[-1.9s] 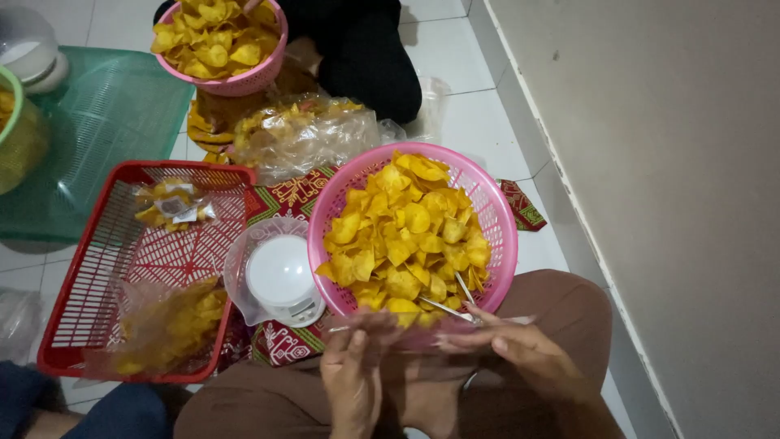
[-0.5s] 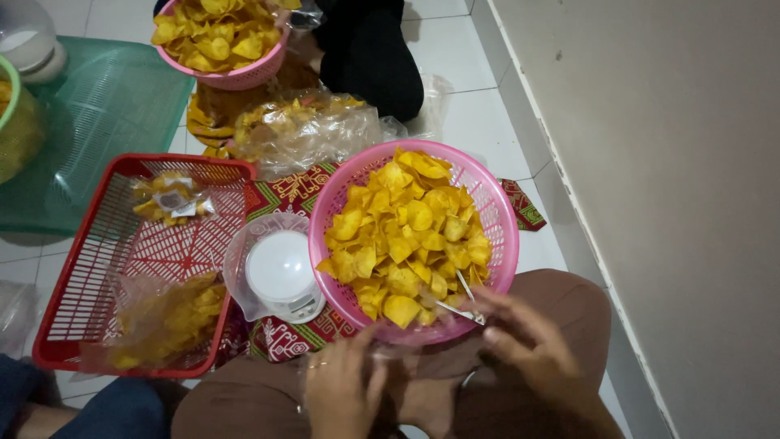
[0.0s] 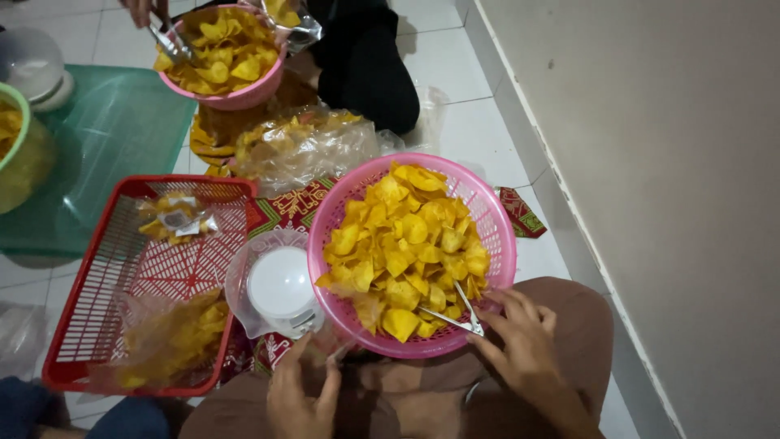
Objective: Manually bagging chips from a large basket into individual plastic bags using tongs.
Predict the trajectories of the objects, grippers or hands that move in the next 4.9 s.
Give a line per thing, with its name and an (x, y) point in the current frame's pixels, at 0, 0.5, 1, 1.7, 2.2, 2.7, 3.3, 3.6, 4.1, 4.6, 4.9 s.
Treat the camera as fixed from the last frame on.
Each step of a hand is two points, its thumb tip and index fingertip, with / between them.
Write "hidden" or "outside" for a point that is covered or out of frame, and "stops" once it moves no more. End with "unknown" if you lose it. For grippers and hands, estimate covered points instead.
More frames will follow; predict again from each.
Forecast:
metal tongs: (461, 316) (450, 293) (491, 296) (509, 259) (564, 270) (536, 284) (546, 310) (557, 292) (495, 325) (450, 339) (438, 344)
narrow clear plastic bag: (344, 323) (347, 318) (320, 319) (345, 309) (359, 306) (388, 310) (392, 326) (328, 336) (314, 347) (320, 345) (326, 337)
left hand: (336, 366)/(308, 338) (341, 355)/(315, 325) (318, 360)/(287, 327) (339, 350)/(312, 318) (348, 337)/(325, 299) (376, 331)/(358, 296) (390, 352)/(368, 309) (358, 366)/(316, 328) (362, 376)/(344, 345) (362, 375)/(325, 313) (359, 374)/(316, 325)
right hand: (468, 341)/(476, 312) (440, 300)/(459, 259) (502, 323)/(507, 282) (513, 285)/(524, 248) (587, 290)/(592, 268) (570, 284)/(559, 268) (575, 341)/(572, 300) (581, 319)/(589, 284) (501, 358)/(497, 314) (461, 370)/(450, 338) (455, 380)/(436, 357)

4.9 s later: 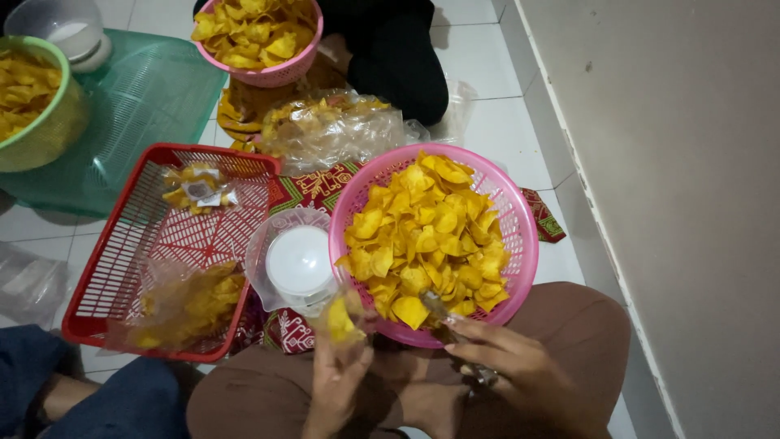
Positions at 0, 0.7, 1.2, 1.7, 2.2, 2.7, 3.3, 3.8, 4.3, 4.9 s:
metal tongs: (455, 335) (538, 291) (564, 287) (541, 292) (486, 310) (536, 293) (528, 348) (506, 334) (504, 331) (473, 340)
narrow clear plastic bag: (341, 317) (379, 299) (395, 306) (319, 324) (291, 335) (273, 335) (423, 340) (430, 319) (428, 325) (428, 329)
left hand: (371, 357)/(332, 304) (376, 337)/(346, 293) (387, 341)/(368, 295) (360, 340)/(320, 290) (324, 345)/(327, 288) (305, 342)/(305, 288) (402, 320)/(384, 285) (419, 364)/(376, 311) (142, 312)/(148, 309) (373, 320)/(368, 283)
right hand: (469, 373)/(451, 347) (559, 301)/(561, 283) (603, 295)/(600, 275) (566, 300)/(568, 281) (505, 322)/(505, 289) (561, 313)/(562, 277) (536, 371)/(548, 347) (517, 360)/(528, 338) (519, 356)/(526, 329) (486, 374)/(493, 337)

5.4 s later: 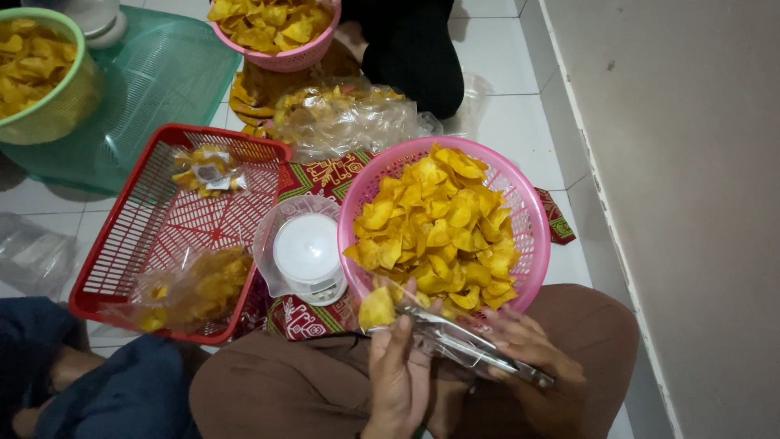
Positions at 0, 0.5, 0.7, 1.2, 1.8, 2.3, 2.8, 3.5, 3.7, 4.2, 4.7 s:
metal tongs: (475, 345) (497, 337) (499, 342) (549, 336) (568, 354) (530, 316) (478, 305) (497, 303) (532, 309) (533, 312) (531, 334)
narrow clear plastic bag: (436, 329) (444, 328) (440, 330) (482, 304) (437, 349) (371, 295) (368, 293) (348, 286) (345, 285) (334, 279) (348, 287)
left hand: (404, 322)/(392, 283) (374, 314)/(386, 282) (378, 316)/(388, 295) (337, 315)/(339, 279) (395, 342)/(379, 316) (351, 335)/(328, 310) (351, 336)/(327, 313) (349, 334)/(322, 313) (351, 332)/(323, 305) (354, 329)/(331, 304) (354, 334)/(329, 308)
right hand: (487, 378)/(500, 353) (515, 374)/(526, 342) (515, 377)/(527, 344) (551, 375)/(575, 342) (575, 379)/(578, 353) (540, 347)/(543, 311) (479, 342)/(487, 292) (494, 331)/(505, 288) (528, 328)/(534, 303) (530, 346)/(546, 303) (530, 355)/(531, 328)

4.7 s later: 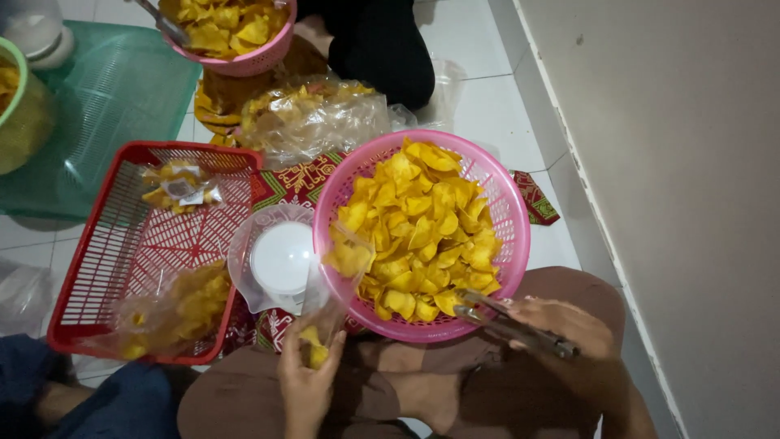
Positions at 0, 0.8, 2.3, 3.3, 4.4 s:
metal tongs: (516, 326) (518, 304) (600, 300) (572, 316) (600, 293)
narrow clear plastic bag: (331, 293) (343, 297) (399, 300) (413, 302) (401, 303)
left hand: (341, 341)/(314, 317) (344, 343)/(314, 319) (350, 341)/(323, 310) (380, 335)/(348, 299) (377, 344)/(334, 305)
right hand: (516, 348)/(515, 320) (513, 324)/(523, 291) (611, 314)/(625, 296) (576, 328)/(591, 309) (617, 310)/(633, 282)

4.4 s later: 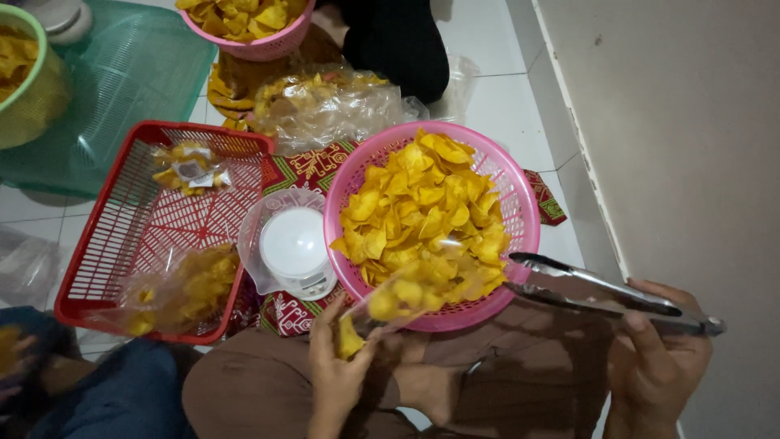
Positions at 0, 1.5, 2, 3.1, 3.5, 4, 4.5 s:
metal tongs: (612, 296) (617, 278) (607, 283) (547, 302) (610, 290) (577, 271) (570, 270)
narrow clear plastic bag: (408, 296) (416, 293) (418, 296) (429, 308) (408, 294) (315, 299) (334, 293)
left hand: (382, 336)/(342, 294) (368, 337)/(339, 303) (368, 339)/(344, 305) (389, 337)/(366, 301) (374, 336)/(346, 302) (346, 343)/(306, 314) (359, 344)/(328, 313)
right hand: (629, 313)/(646, 287) (636, 281)/(639, 271) (633, 289)/(629, 275) (561, 308)/(560, 288) (629, 303)/(634, 284) (574, 286)/(597, 265) (570, 276)/(582, 265)

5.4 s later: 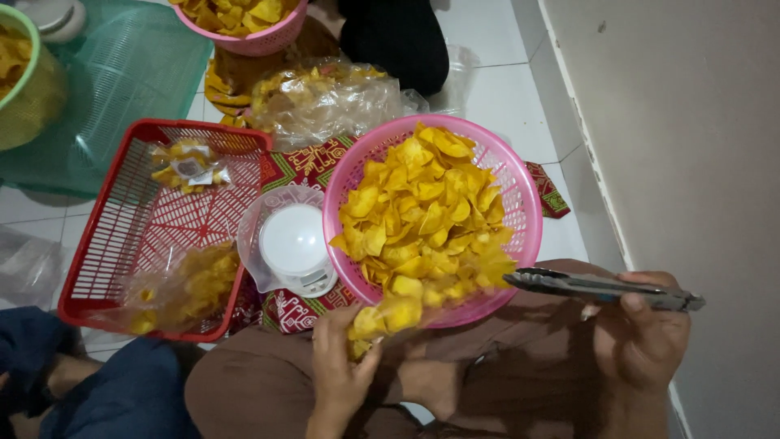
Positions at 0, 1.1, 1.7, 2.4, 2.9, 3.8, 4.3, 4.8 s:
metal tongs: (603, 289) (593, 253) (578, 231) (619, 211) (599, 207) (591, 208) stops
narrow clear plastic bag: (420, 301) (383, 286) (280, 216) (303, 208) stops
left hand: (378, 343)/(357, 305) (368, 332)/(327, 303) (296, 251)/(232, 235) (337, 310)/(315, 297) (351, 312)/(314, 282) (341, 313)/(321, 284) (356, 318)/(322, 282) (354, 315)/(321, 282)
right hand: (629, 300)/(630, 277) (616, 269)/(622, 247) (613, 252)/(598, 227) (663, 237)/(636, 213) (646, 235)/(620, 210) (636, 236)/(611, 210) stops

